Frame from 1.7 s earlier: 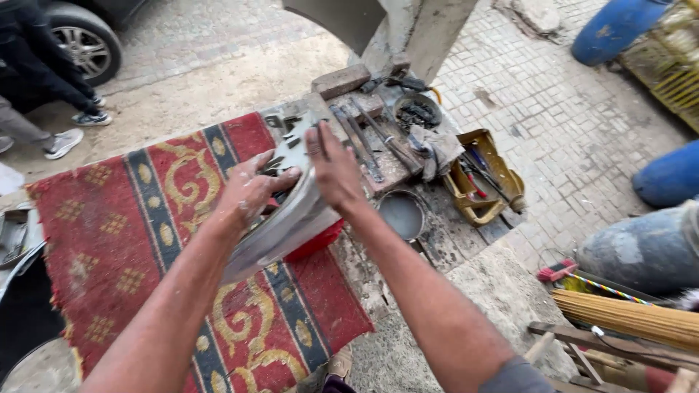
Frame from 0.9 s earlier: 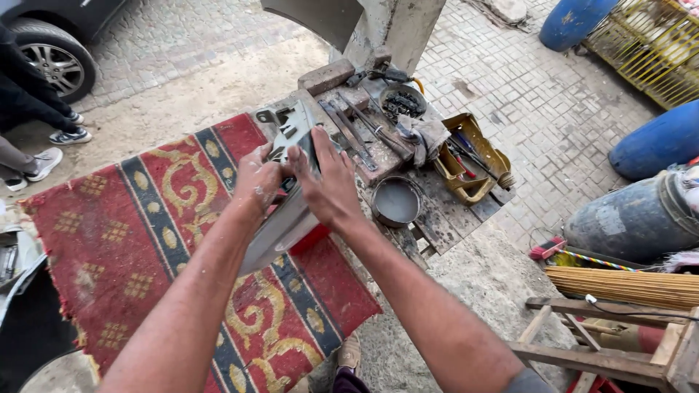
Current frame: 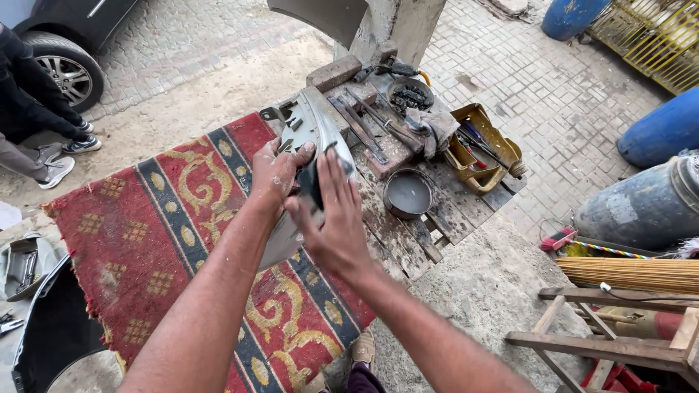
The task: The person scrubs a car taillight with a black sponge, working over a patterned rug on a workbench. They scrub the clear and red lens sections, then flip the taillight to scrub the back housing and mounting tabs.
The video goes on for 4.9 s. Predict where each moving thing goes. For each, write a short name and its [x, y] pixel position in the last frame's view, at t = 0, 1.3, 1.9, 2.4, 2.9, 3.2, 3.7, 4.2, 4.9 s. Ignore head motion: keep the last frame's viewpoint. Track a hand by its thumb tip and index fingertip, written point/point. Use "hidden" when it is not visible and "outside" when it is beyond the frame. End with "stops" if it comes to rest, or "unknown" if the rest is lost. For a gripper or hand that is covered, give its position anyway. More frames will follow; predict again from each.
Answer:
red and clear car taillight: [308, 175] [303, 181] [295, 171] [284, 174] [283, 169] [290, 160] [295, 189] stops
black sponge pad: [313, 177] [277, 251] [303, 213] [307, 211] [279, 209] [275, 205] [313, 142] [360, 193] [357, 191]
left hand: [301, 146]/[285, 138] [275, 125]/[264, 144] [265, 119]/[248, 148] [239, 126]/[237, 151] [236, 118]/[227, 155] [260, 121]/[243, 135] [290, 108]/[275, 139] [294, 141]/[271, 153] [223, 247]/[239, 223]
right hand: [285, 200]/[321, 156] [256, 309]/[276, 239] [279, 247]/[305, 200] [298, 230]/[312, 198] [275, 257]/[276, 197] [279, 229]/[268, 191] [319, 148]/[319, 125] [364, 187]/[363, 186] [355, 155]/[348, 164]

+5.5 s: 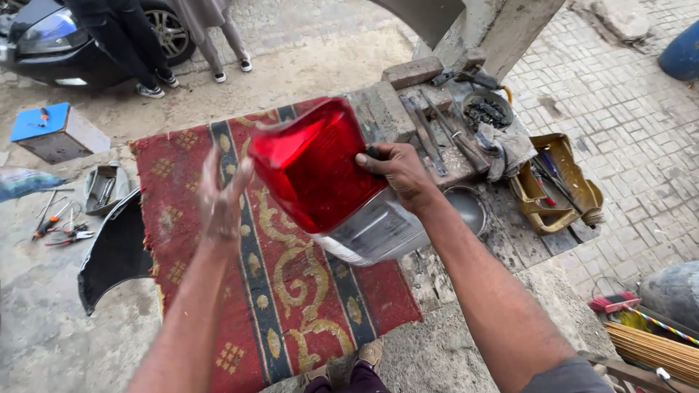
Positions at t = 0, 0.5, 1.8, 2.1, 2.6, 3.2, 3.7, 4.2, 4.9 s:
red and clear car taillight: [333, 180] [327, 203] [310, 205] [313, 211] [317, 201] [323, 202] [317, 209] [320, 205] [353, 199]
black sponge pad: [372, 153] [332, 152] [355, 169] [371, 177] [344, 164] [354, 179] [309, 142] [317, 153] [378, 184]
left hand: [251, 155]/[215, 142] [294, 191]/[273, 186] [268, 143]/[266, 186] [267, 144]/[265, 185] [283, 139]/[280, 181] [291, 144]/[291, 177] [287, 126]/[289, 176] [294, 122]/[289, 178] [355, 152]/[347, 169]
right hand: [349, 161]/[354, 154] [322, 160]/[326, 151] [343, 188]/[347, 172] [367, 178]/[369, 165] [342, 178]/[336, 159] [360, 182]/[348, 168] [319, 158]/[315, 133] [328, 165]/[323, 141] [378, 198]/[373, 184]

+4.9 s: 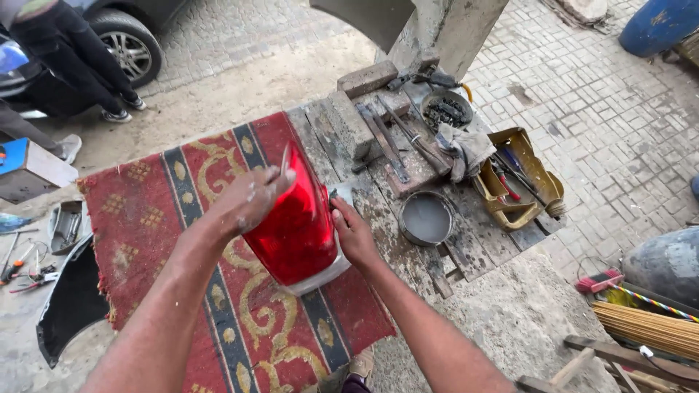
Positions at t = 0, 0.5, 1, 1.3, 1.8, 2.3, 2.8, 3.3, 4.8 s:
red and clear car taillight: [297, 224] [303, 229] [288, 217] [271, 241] [278, 233] [276, 224] [261, 255] [273, 252] [276, 231]
black sponge pad: [333, 200] [334, 191] [275, 220] [268, 211] [268, 248] [251, 234] [274, 188] [270, 182] [286, 237]
left hand: [289, 177]/[291, 192] [289, 193]/[280, 201] [254, 172]/[281, 199] [218, 173]/[277, 190] [213, 172]/[284, 191] [215, 177]/[283, 196] [209, 176]/[276, 216] [230, 174]/[289, 191] [253, 195]/[283, 193]
right hand: [334, 215]/[329, 200] [341, 187]/[336, 181] [266, 245]/[263, 209] [271, 224]/[271, 190] [254, 267]/[250, 238] [251, 248]/[241, 222] [269, 189]/[271, 162] [266, 188]/[268, 156] [282, 243]/[297, 209]

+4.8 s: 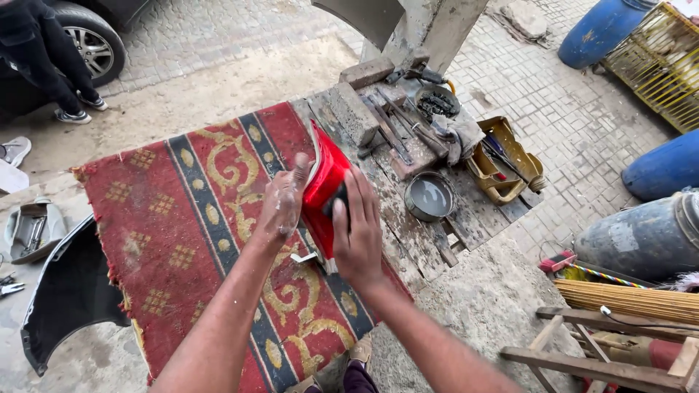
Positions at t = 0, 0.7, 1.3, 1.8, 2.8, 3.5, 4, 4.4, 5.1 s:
red and clear car taillight: [324, 196] [318, 189] [319, 196] [321, 192] [328, 192] [348, 190] [360, 196] [362, 197] [348, 206]
black sponge pad: [336, 200] [324, 227] [351, 199] [339, 175] [355, 207] [393, 177] [413, 161] [447, 123] [361, 140]
left hand: [312, 159]/[324, 164] [311, 164]/[299, 163] [316, 169]/[306, 163] [324, 168]/[311, 162] [319, 169]/[310, 163] [308, 172]/[313, 190] [328, 127]/[328, 149] [338, 124]/[341, 145] [341, 117]/[341, 137]
right hand: [336, 205]/[344, 175] [330, 241]/[341, 206] [356, 201]/[358, 188] [348, 183]/[336, 172] [344, 225]/[360, 192] [390, 180]/[387, 172] [405, 163]/[395, 160] [441, 133]/[429, 124] [362, 162]/[349, 137]

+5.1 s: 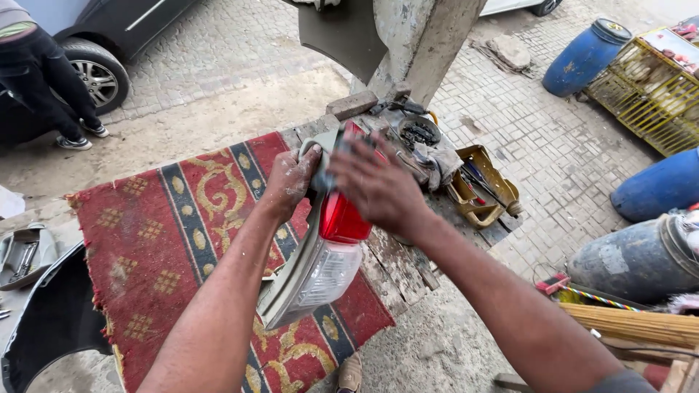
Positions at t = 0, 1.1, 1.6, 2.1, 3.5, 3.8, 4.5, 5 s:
red and clear car taillight: [328, 229] [321, 231] [320, 232] [308, 202] [284, 181] [280, 181] [279, 182] [286, 180]
black sponge pad: [331, 169] [314, 226] [327, 157] [297, 214] [351, 219] [355, 224] [360, 230] [370, 239]
left hand: [320, 146]/[320, 164] [314, 151]/[314, 171] [308, 153]/[309, 169] [261, 145]/[272, 159] [235, 164]/[237, 171] [226, 165]/[229, 172] [223, 165]/[227, 174] [235, 159]/[238, 172]
right hand: [332, 189]/[320, 167] [323, 229]/[309, 202] [325, 182]/[315, 155] [301, 235]/[294, 199] [356, 207]/[362, 204] [358, 212]/[364, 208] [360, 214]/[366, 208] [373, 222]/[379, 216]

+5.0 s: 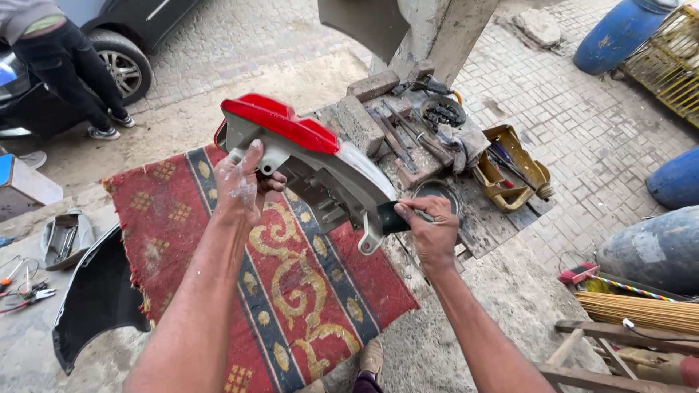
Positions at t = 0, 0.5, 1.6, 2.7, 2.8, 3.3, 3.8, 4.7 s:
red and clear car taillight: [308, 158] [315, 152] [295, 156] [346, 167] [350, 177] [349, 192] [342, 177] [292, 162]
black sponge pad: [393, 217] [388, 209] [377, 208] [358, 157] [345, 139] [315, 122] [343, 157] [373, 200]
left hand: [257, 137]/[260, 150] [268, 131]/[269, 142] [244, 141]/[247, 150] [324, 145]/[327, 163] [330, 145]/[331, 163] [331, 155]/[331, 173] [313, 149]/[315, 167] [245, 151]/[249, 163]
right hand: [395, 200]/[402, 195] [392, 196]/[399, 190] [378, 191]/[382, 184] [364, 140]/[368, 136] [350, 125]/[355, 120] [323, 110]/[327, 106] [352, 142]/[355, 138] [375, 186]/[381, 181]

